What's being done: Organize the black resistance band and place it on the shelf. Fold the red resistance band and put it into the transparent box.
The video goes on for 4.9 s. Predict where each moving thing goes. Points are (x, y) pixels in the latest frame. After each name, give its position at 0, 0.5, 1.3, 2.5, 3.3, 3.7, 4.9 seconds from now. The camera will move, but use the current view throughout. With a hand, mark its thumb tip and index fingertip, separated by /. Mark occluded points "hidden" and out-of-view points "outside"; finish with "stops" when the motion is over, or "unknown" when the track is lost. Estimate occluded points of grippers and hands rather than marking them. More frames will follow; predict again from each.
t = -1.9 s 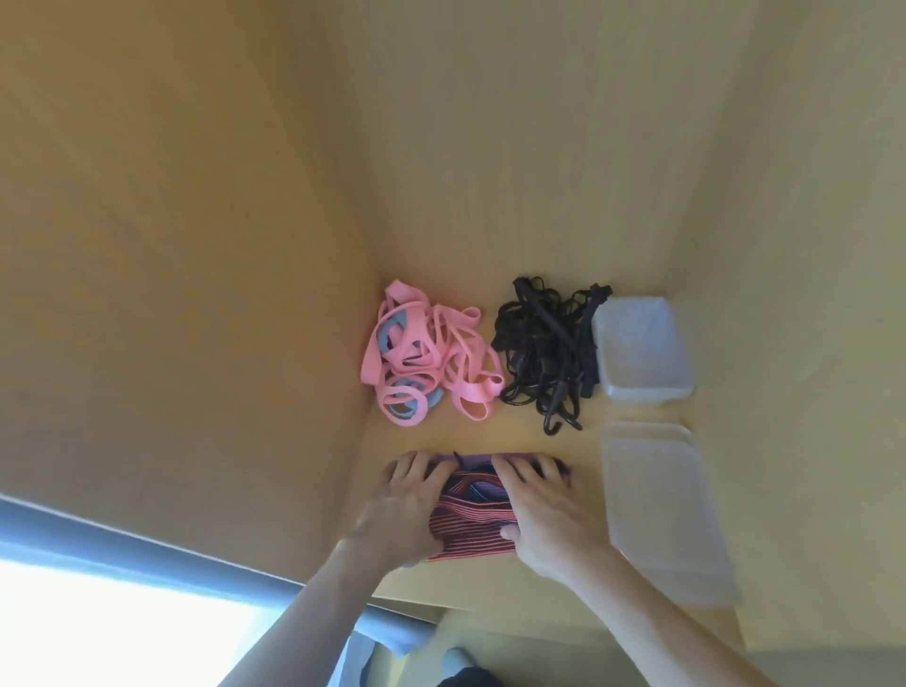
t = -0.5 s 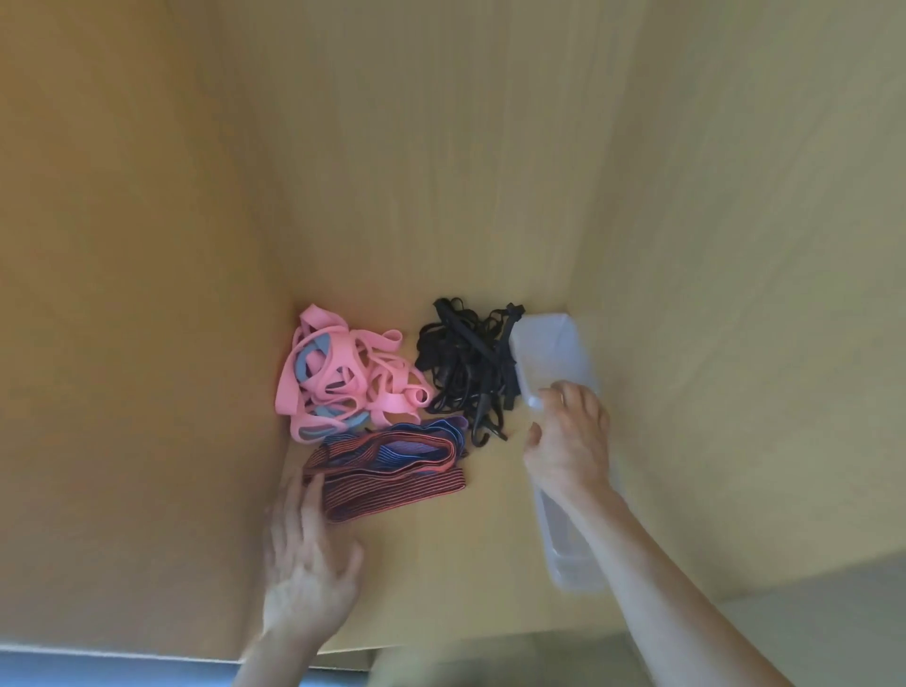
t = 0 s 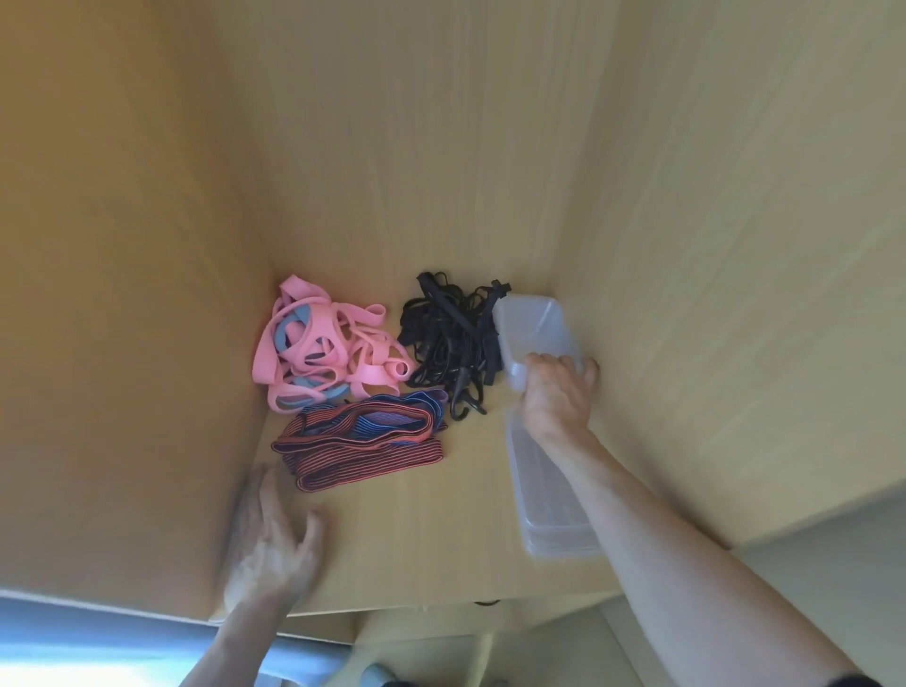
transparent plastic box: (538, 337) (549, 385) (398, 520) (398, 531) stops
red striped resistance band: (357, 426) (357, 426) (357, 426) (326, 430) (370, 364) (437, 328) hidden
right hand: (544, 397)/(527, 383) (541, 446)/(539, 453) (402, 492)/(412, 475) (333, 454)/(344, 417) (354, 366)/(352, 354) (424, 310)/(421, 295) unknown

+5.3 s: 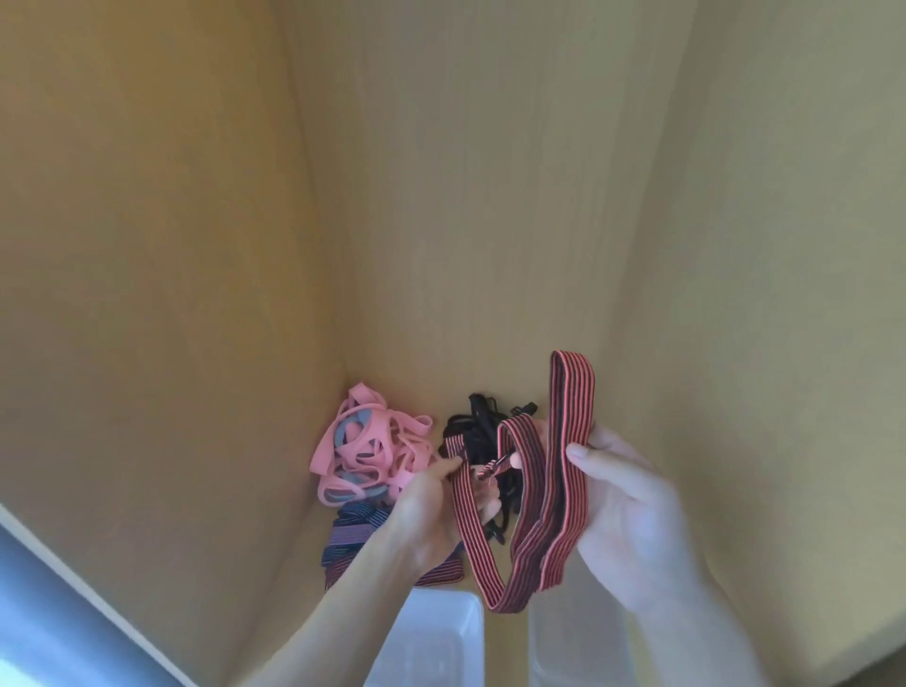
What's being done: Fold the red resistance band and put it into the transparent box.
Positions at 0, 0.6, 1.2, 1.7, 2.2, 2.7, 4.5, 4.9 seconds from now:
red striped resistance band: hidden hidden (429, 410) (411, 358) (418, 342) (450, 325) (416, 357) (421, 352)

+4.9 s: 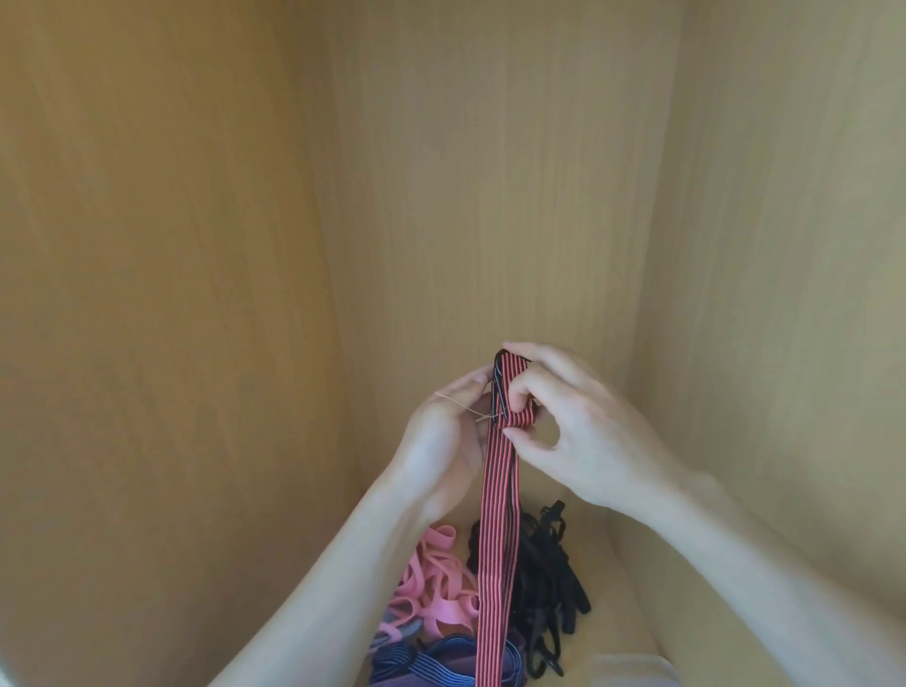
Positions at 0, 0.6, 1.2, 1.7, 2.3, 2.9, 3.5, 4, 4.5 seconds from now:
red striped resistance band: (501, 489) (508, 482) (511, 487) (493, 491) (487, 492) (510, 483) (495, 465) (506, 458) (514, 459)

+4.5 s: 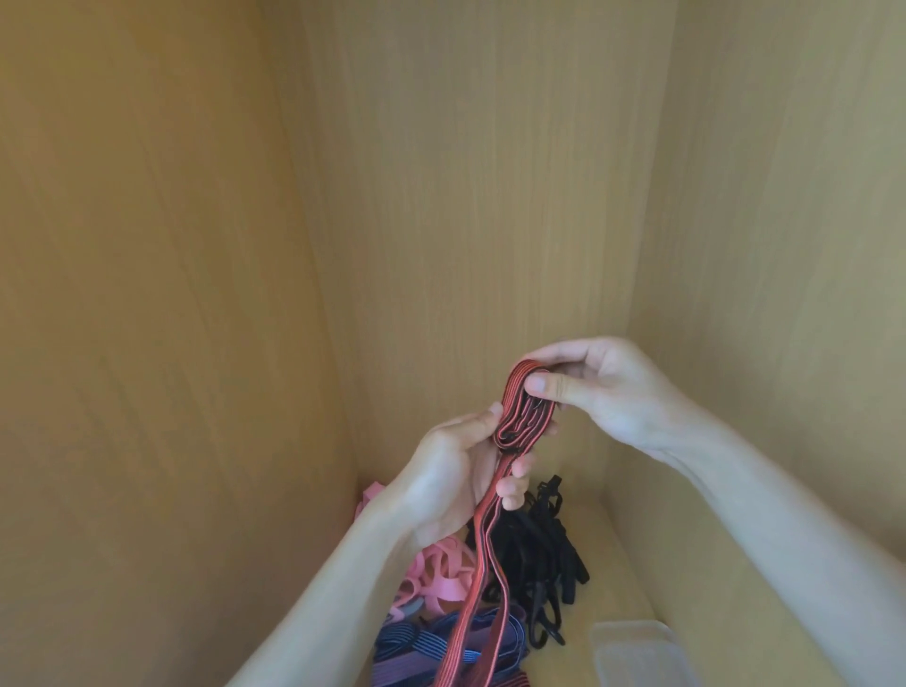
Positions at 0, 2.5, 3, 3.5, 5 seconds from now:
red striped resistance band: (515, 439) (502, 488) (501, 486) (497, 488) (494, 475)
right hand: (526, 381)/(514, 377) (494, 470)/(478, 421) (518, 400)/(509, 384) (498, 440)/(498, 441) (509, 443)/(491, 413)

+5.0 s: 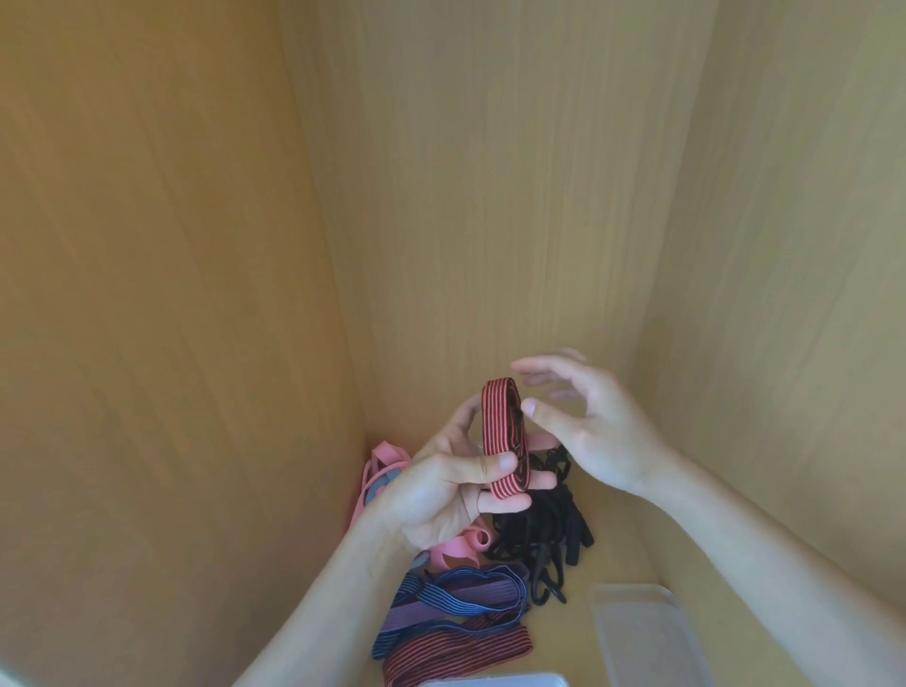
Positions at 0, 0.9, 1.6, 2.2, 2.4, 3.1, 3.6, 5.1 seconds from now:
red striped resistance band: (504, 436) (473, 532) (481, 681) outside outside outside outside outside
left hand: (523, 466)/(519, 395) (496, 546)/(492, 500) (484, 621)/(459, 589) outside/(415, 685) outside outside outside/(448, 686) (403, 626)/(413, 616)
right hand: (520, 405)/(503, 373) (498, 496)/(535, 463) (517, 600)/(546, 625) outside/(514, 685) outside/(510, 679) outside outside (548, 686)/outside

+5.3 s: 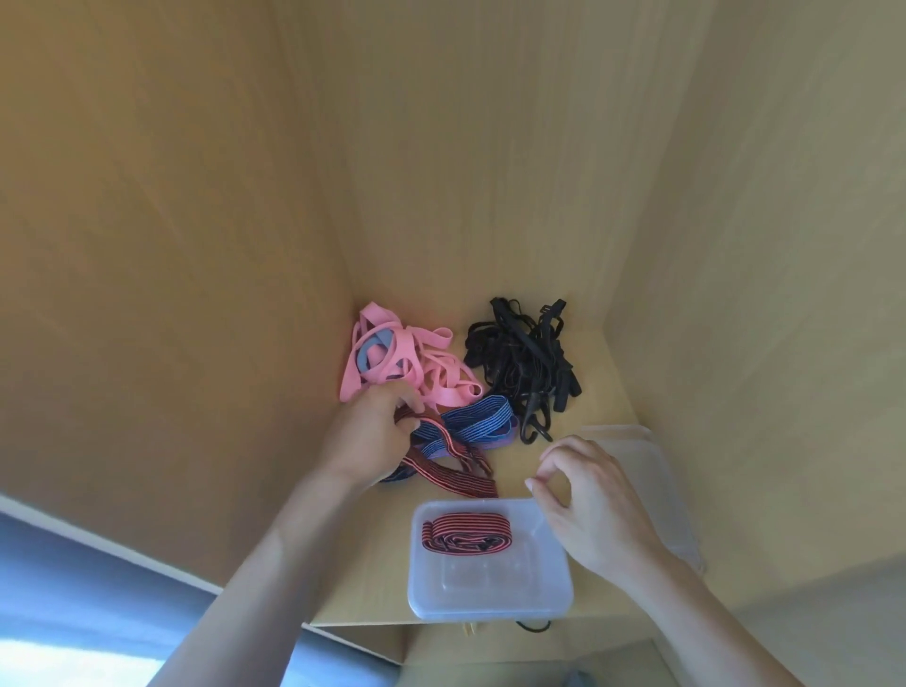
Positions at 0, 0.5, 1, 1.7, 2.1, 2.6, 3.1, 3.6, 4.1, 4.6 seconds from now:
red striped resistance band: (446, 460) (446, 381) (476, 363) (527, 300) (567, 303) (552, 298) (574, 344) (580, 334) (590, 311) (601, 316)
left hand: (409, 421)/(423, 414) (430, 348)/(457, 344) (481, 286)/(492, 276) (453, 297)/(470, 273) (551, 290)/(571, 271) (556, 247)/(564, 250) (556, 242)/(567, 256) (591, 216)/(579, 243) (602, 218)/(624, 245) (605, 226)/(626, 253)
right hand: (530, 483)/(546, 491) (511, 431)/(512, 398) (516, 379)/(507, 380) (589, 299)/(553, 272) (593, 284)/(568, 264) (589, 235)/(567, 252) (584, 246)/(582, 243) (636, 190)/(608, 205) (618, 175)/(613, 167) (629, 163)/(629, 159)

